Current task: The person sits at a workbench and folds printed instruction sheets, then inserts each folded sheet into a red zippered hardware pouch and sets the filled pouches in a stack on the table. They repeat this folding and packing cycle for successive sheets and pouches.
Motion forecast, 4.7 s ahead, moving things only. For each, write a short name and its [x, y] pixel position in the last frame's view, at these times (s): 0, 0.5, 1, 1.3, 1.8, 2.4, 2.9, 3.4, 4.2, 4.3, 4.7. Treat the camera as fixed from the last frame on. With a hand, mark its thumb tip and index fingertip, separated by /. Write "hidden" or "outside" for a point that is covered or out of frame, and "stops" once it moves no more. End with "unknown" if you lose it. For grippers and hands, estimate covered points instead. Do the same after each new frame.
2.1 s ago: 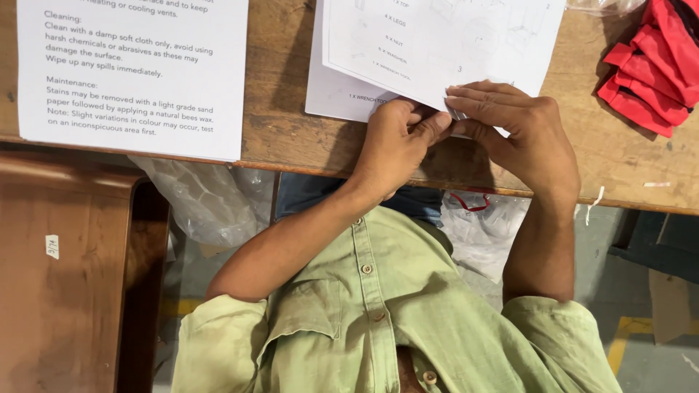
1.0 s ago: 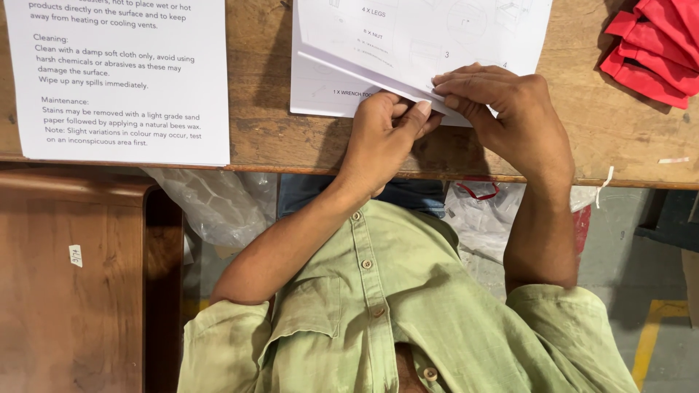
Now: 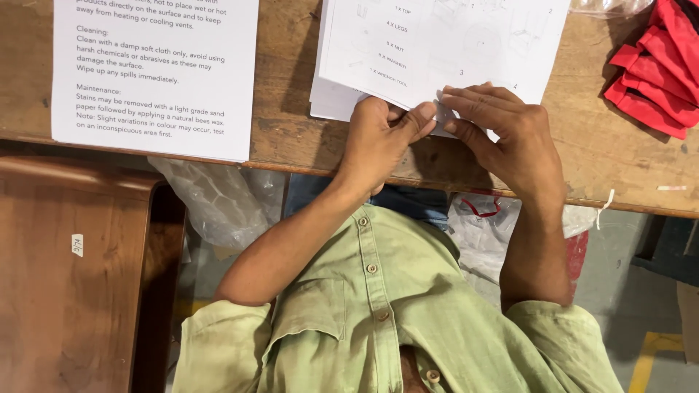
white assembly instruction sheet: [439, 46] [446, 46] [436, 50] [418, 44] [436, 37] [442, 35] [438, 40] [436, 41] [451, 27] [480, 0] outside
white wood care sheet: [153, 60] [153, 60] [153, 60] [153, 60] [153, 60] [150, 54] [156, 55] [155, 59] [118, 60] [110, 41] [404, 66]
left hand: [431, 103]/[434, 107] [424, 104]/[432, 106] [423, 154]/[429, 156] outside [263, 109]/[219, 83] [252, 113]/[227, 89] [219, 98]/[192, 72] [238, 106]/[203, 92] [156, 82]/[135, 51] [159, 48]/[141, 30] [378, 143]/[371, 142]
right hand: [445, 125]/[445, 99] [442, 120]/[446, 87] [458, 95]/[456, 79] [453, 99]/[452, 95] [465, 100]/[466, 106] [467, 99]/[468, 98] [465, 101]/[465, 98] [462, 101]/[462, 98] [474, 94]/[477, 103] [503, 84]/[506, 101] [555, 87]/[566, 91]

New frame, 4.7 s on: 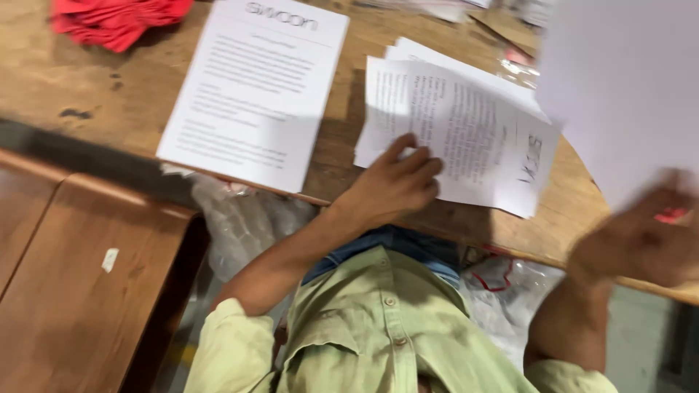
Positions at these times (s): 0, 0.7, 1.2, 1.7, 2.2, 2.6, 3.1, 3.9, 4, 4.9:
white assembly instruction sheet: [628, 87] [473, 119] [468, 118] [484, 111] [519, 90] [502, 99] [496, 99] [469, 108] [465, 104] [412, 111]
left hand: [424, 191]/[418, 189] [423, 170]/[423, 166] [387, 146]/[410, 140] [395, 145]/[392, 117] [432, 79]/[402, 34] [421, 91]/[398, 60] [410, 79]/[395, 65] [382, 87]/[398, 95] [378, 88]/[397, 93] [382, 86]/[397, 99]
right hand: [581, 167]/[590, 172] [475, 178]/[463, 165] [564, 165]/[580, 131] [568, 127]/[621, 69] [608, 115]/[629, 99] [564, 119]/[580, 104] [542, 122]/[550, 114] [527, 134]/[532, 114] [522, 135]/[522, 116] [425, 188]/[428, 127]

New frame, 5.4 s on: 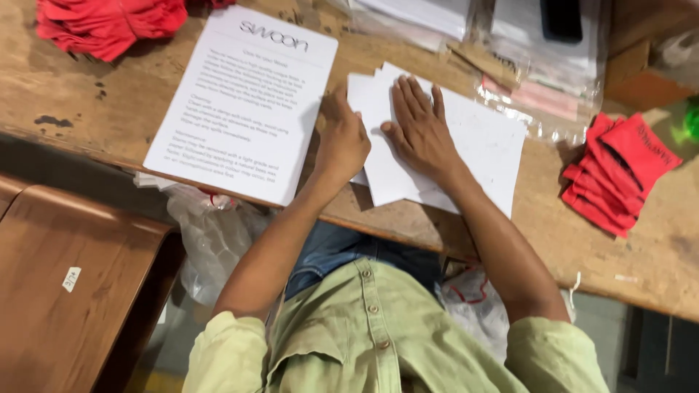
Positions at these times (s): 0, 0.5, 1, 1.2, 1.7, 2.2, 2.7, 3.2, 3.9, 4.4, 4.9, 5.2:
white assembly instruction sheet: [393, 140] [386, 145] [409, 120] [437, 147] [430, 118] [399, 137] [397, 143] [395, 142] [388, 155] [387, 158] [381, 158] [388, 160]
left hand: [358, 112]/[352, 92] [361, 128]/[364, 98] [374, 117]/[385, 76] [400, 125]/[426, 84] [421, 186]/[439, 170] [393, 196]/[412, 186] [392, 188]/[413, 179] [400, 193]/[416, 187] [391, 201]/[404, 198] [393, 209]/[410, 204] [386, 209]/[398, 192] [378, 217]/[370, 174]
right hand: [385, 123]/[397, 88] [402, 132]/[413, 100] [453, 194]/[464, 156] [462, 158]/[454, 152] [457, 142]/[442, 144] [448, 161]/[439, 137] [419, 197]/[412, 165] [433, 186]/[413, 167] [439, 178]/[436, 163] [446, 197]/[438, 176] [431, 195]/[436, 179] [434, 191]/[437, 174]

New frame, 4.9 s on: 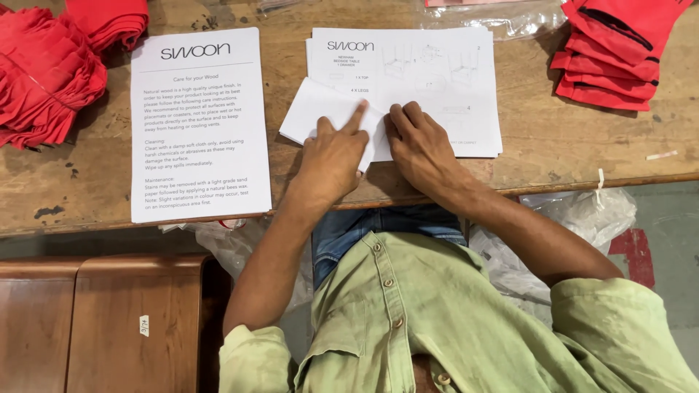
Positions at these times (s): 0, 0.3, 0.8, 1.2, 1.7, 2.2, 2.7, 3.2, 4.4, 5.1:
white assembly instruction sheet: [331, 120] [338, 119] [330, 112] [327, 135] [208, 129] [219, 149] [214, 143] [218, 144] [215, 146] [269, 110]
red zippered hardware pouch: [109, 17] [109, 17] [109, 17] [109, 17] [109, 17] [109, 17] outside outside outside [354, 90]
left hand: [355, 170]/[361, 148] [347, 182]/[326, 140] [347, 174]/[322, 119] [296, 124]/[305, 120] [191, 156]/[196, 144] [182, 165]/[194, 176] [176, 160]/[186, 166] [181, 160]/[191, 170] [177, 161]/[191, 178] [240, 128]/[241, 115]
right hand: [397, 139]/[396, 121] [398, 134]/[395, 115] [367, 104]/[380, 103] [345, 126]/[340, 115] [229, 8]/[232, 12] [128, 7]/outside [98, 5]/outside [93, 12]/[111, 10] outside [392, 7]/outside

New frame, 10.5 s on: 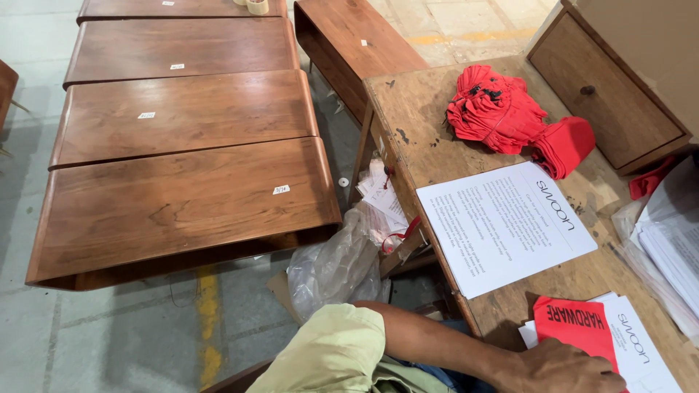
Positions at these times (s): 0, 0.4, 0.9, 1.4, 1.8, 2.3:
red zippered hardware pouch: [573, 333] [565, 300] [597, 329] [608, 324] [609, 336] [630, 349]
left hand: outside/[619, 382] [585, 353]/[583, 345] [604, 367]/[613, 363] [622, 383]/[620, 378] [630, 384]/[630, 381] outside

